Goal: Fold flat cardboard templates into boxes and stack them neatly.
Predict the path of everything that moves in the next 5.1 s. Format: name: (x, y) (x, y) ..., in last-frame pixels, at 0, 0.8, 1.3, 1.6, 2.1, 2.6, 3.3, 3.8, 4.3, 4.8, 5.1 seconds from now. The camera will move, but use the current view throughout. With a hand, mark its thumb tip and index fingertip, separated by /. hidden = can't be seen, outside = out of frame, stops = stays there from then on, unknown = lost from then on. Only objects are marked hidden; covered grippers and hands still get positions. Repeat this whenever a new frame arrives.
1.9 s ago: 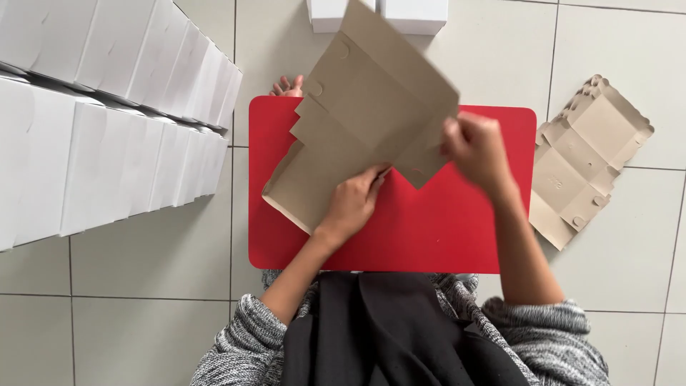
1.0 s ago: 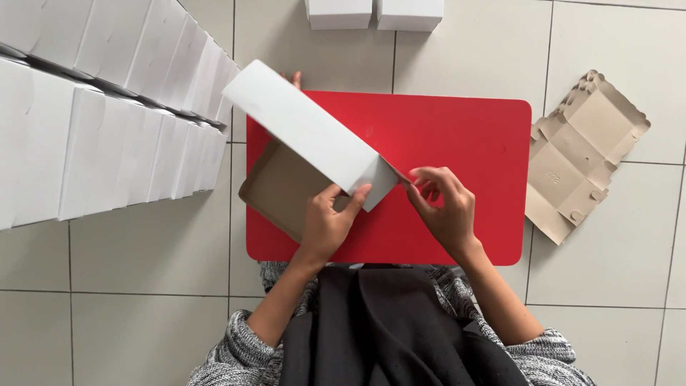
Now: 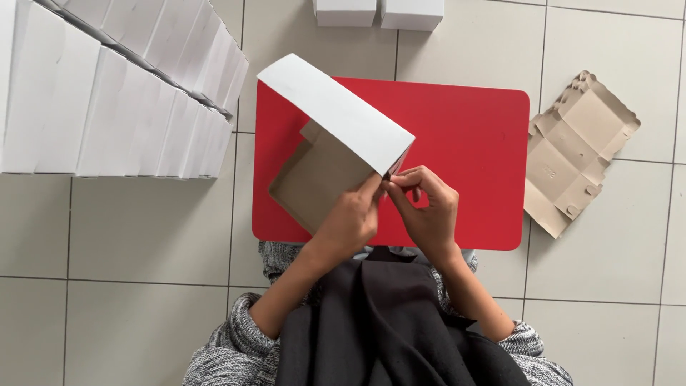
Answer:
white folding cardboard box: (338, 145) (350, 139) (329, 146) (326, 142) (329, 136) (339, 124) (371, 163) (396, 159) (394, 157) (394, 155) (390, 148)
left hand: (372, 202)/(391, 172) (368, 198)/(364, 180) (376, 174)/(375, 171) (377, 169)/(374, 165) (375, 173)/(373, 168) (380, 166)/(379, 154) (390, 223)/(408, 187) (433, 217)/(421, 212) (401, 161)/(405, 155) (374, 129)/(381, 143) (381, 139)/(376, 148)
right hand: (389, 180)/(395, 182) (383, 191)/(399, 191) (391, 182)/(389, 180) (392, 176)/(391, 174) (386, 174)/(385, 171) (378, 179)/(381, 174) (454, 174)/(450, 123) (460, 162)/(459, 129) (458, 157)/(450, 136) (453, 142)/(441, 129) (453, 139)/(447, 114)

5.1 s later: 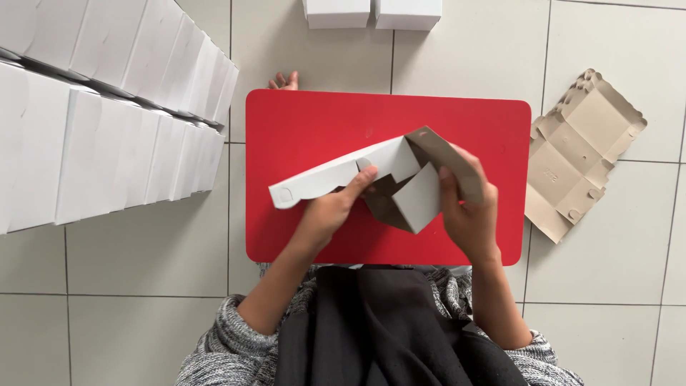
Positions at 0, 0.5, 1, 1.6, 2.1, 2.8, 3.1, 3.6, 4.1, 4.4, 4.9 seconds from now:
white folding cardboard box: (386, 180) (370, 187) (358, 186) (354, 187) (353, 186) (363, 186) (362, 194) (374, 194) (374, 187) (372, 187) (380, 189)
left hand: (376, 172)/(372, 177) (369, 183)/(375, 179) (383, 183)/(377, 176) (379, 182)/(369, 180) (384, 183)/(378, 184) (398, 216)/(408, 205) (393, 211)/(404, 206) (399, 207)/(404, 205) (403, 202)/(407, 203) (393, 199)/(402, 203) (357, 263)/(373, 238)
right hand: (452, 171)/(446, 145) (378, 198)/(394, 164) (388, 182)/(385, 180) (385, 185)/(384, 185) (376, 182)/(375, 176) (377, 186)/(386, 153) (373, 203)/(375, 162) (417, 213)/(421, 214) (418, 207)/(421, 216) (407, 208)/(415, 215) (451, 183)/(453, 166)

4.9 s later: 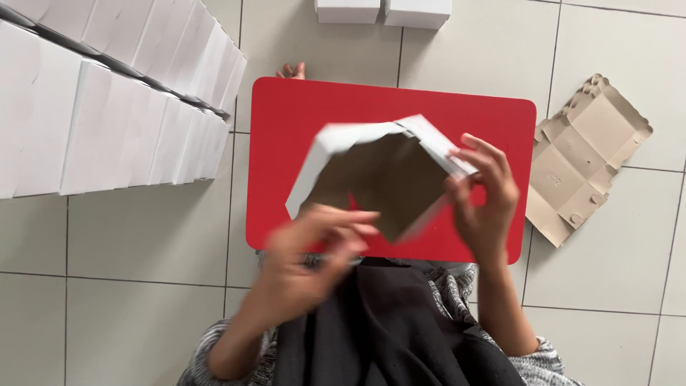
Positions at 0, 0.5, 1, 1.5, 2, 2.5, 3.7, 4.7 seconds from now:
white folding cardboard box: (381, 177) (396, 213) (388, 199) (401, 181) (438, 161) (487, 37) outside outside
assembled white box: (348, 11) (348, 11) (348, 11) (348, 11) (348, 11) (348, 11) outside outside
assembled white box: (418, 13) (418, 13) (418, 13) (418, 13) (418, 13) (418, 13) outside outside
left hand: (355, 242)/(372, 218) (335, 196)/(362, 200) (374, 182)/(366, 140) (412, 211)/(369, 129) (427, 195)/(410, 143) (465, 71)/(441, 22) (404, 16)/outside (386, 9)/outside
right hand: (452, 172)/(454, 156) (432, 174)/(435, 162) (400, 265)/(396, 213) (414, 258)/(447, 174) (474, 179)/(475, 169) (521, 68)/(535, 51) (505, 6)/outside outside

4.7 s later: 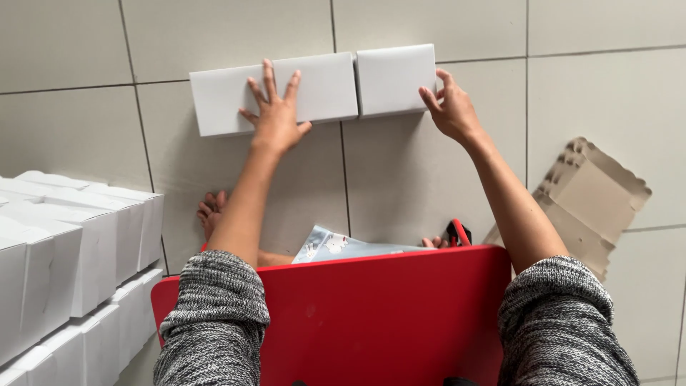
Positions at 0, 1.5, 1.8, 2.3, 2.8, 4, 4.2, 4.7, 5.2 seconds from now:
white folding cardboard box: (396, 79) (400, 109) stops
white folding cardboard box: (579, 212) (552, 216) (626, 220) (536, 259) (344, 275) (359, 295) (359, 282) (361, 272) (360, 282)
assembled white box: (230, 101) (235, 122) stops
assembled white box: (314, 88) (319, 113) stops
left hand: (310, 125)/(297, 71) (539, 329)/(542, 306) (548, 295)/(547, 285) (587, 374)/(601, 340) outside/(258, 385) outside outside (307, 367)/(272, 364) (301, 366)/(301, 347)
right hand: (422, 89)/(439, 72) (566, 306)/(564, 302) outside outside outside outside outside (380, 367)/(397, 349) (338, 323)/(360, 316)

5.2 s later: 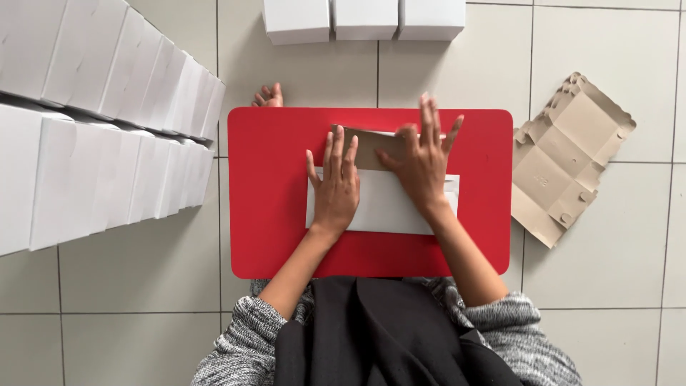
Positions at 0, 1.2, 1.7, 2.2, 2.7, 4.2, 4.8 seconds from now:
white folding cardboard box: (383, 184) (396, 185) (407, 160) (380, 159) (368, 146) (337, 176) (341, 179)
left hand: (349, 168)/(354, 138) (375, 135)/(380, 130) (425, 203)/(417, 202) (420, 194)/(416, 187) (412, 196)/(416, 185) (362, 239)/(366, 189) (368, 236)/(364, 201)
right hand: (378, 148)/(399, 130) (436, 160)/(460, 132) (458, 171)/(469, 173) (440, 189)/(449, 194) (419, 193)/(426, 199) (393, 185)/(399, 180) (392, 197)/(396, 203)

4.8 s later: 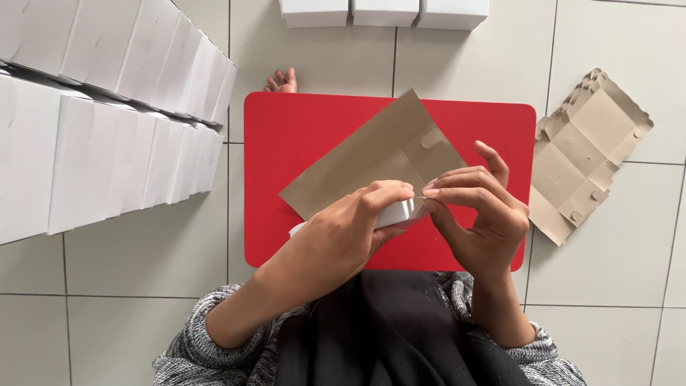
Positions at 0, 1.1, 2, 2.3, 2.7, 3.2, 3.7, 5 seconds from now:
white folding cardboard box: (375, 172) (376, 151) (368, 138) (359, 140) (344, 157) (332, 177) (327, 177) (366, 186)
left hand: (402, 231)/(403, 196) (380, 279)/(405, 213) (384, 203)/(394, 182) (379, 204)/(394, 182) (385, 208)/(390, 178) (380, 227)/(365, 243) (375, 228)/(368, 235) (392, 241)/(387, 243)
right hand: (426, 191)/(432, 199) (390, 245)/(391, 204) (477, 124)/(477, 130) (465, 101)/(464, 117) (401, 209)/(402, 219) (380, 230)/(395, 228) (411, 220)/(416, 219) (410, 241)/(412, 253)

